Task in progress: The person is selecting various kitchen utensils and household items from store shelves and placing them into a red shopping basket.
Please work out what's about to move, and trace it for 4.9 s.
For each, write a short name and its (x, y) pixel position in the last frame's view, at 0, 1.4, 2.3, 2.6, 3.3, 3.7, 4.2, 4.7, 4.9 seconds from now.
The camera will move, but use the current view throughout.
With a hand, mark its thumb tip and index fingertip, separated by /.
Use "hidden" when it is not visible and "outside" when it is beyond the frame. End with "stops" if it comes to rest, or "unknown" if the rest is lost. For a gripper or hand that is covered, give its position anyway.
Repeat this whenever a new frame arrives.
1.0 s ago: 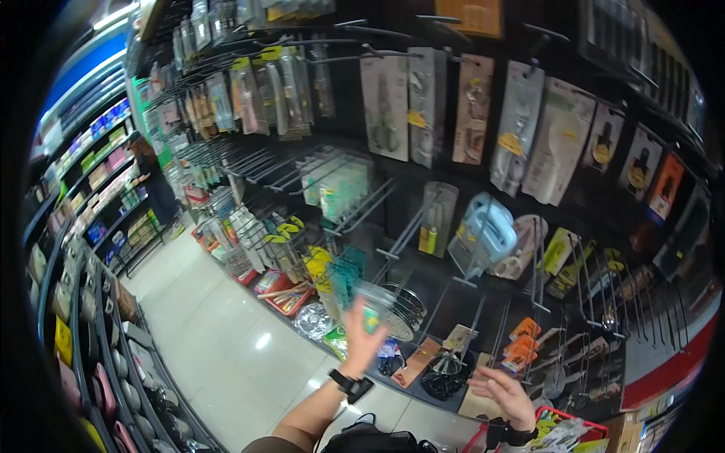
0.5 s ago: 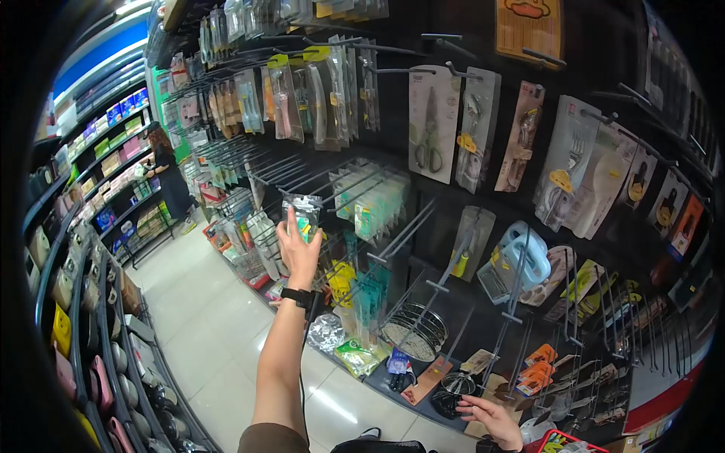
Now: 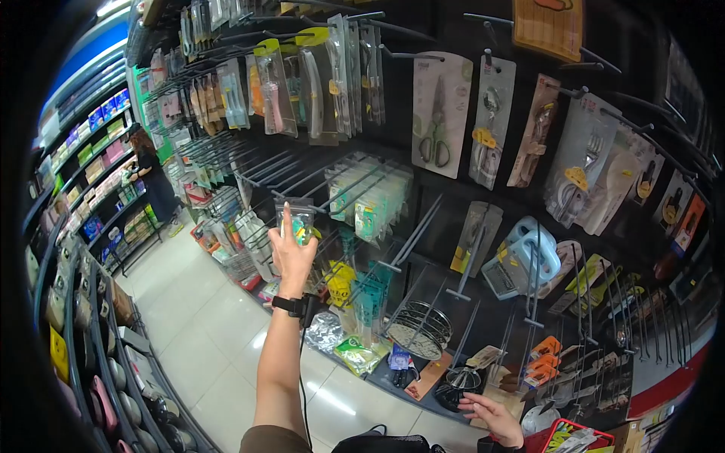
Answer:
white-handled whisk on green card: hidden hidden outside outside (610, 419) (634, 382) (636, 356) (630, 321) (630, 319)
left hand: (310, 241)/(285, 205) (351, 311)/(353, 315) (502, 440)/(501, 436) (532, 442)/(531, 438) (616, 405)/(608, 407) (639, 365)/(628, 373) (635, 340)/(625, 347) (629, 304)/(618, 310) (623, 317)/(620, 308)
right hand: (475, 405)/(466, 395) outside outside outside (628, 410)/(628, 405) (619, 418)/(622, 409) (617, 440)/(618, 434) outside outside

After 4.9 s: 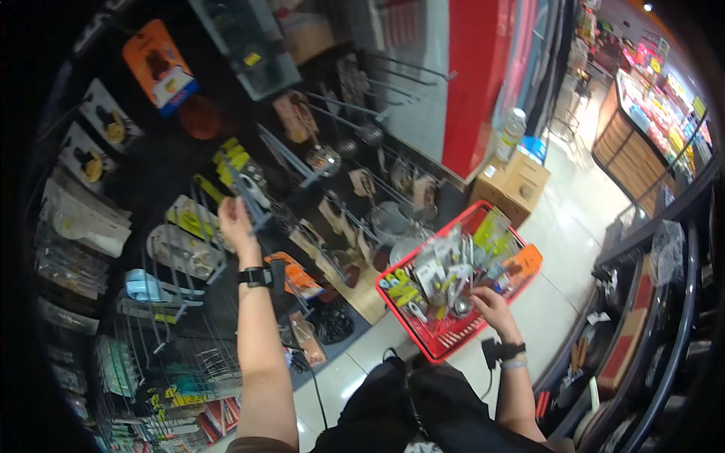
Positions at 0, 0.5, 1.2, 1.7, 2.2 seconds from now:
white-handled whisk on green card: (416, 310) (410, 304) (410, 305) (381, 313) (282, 257)
left hand: (230, 203)/(223, 199) (339, 307)/(338, 301) (375, 335)/(370, 322) (362, 298)/(357, 287) (252, 235)/(255, 229)
right hand: (467, 293)/(466, 288) (414, 292)/(415, 283) (418, 293)/(421, 289) (388, 280)/(394, 279) (389, 293)/(380, 278)

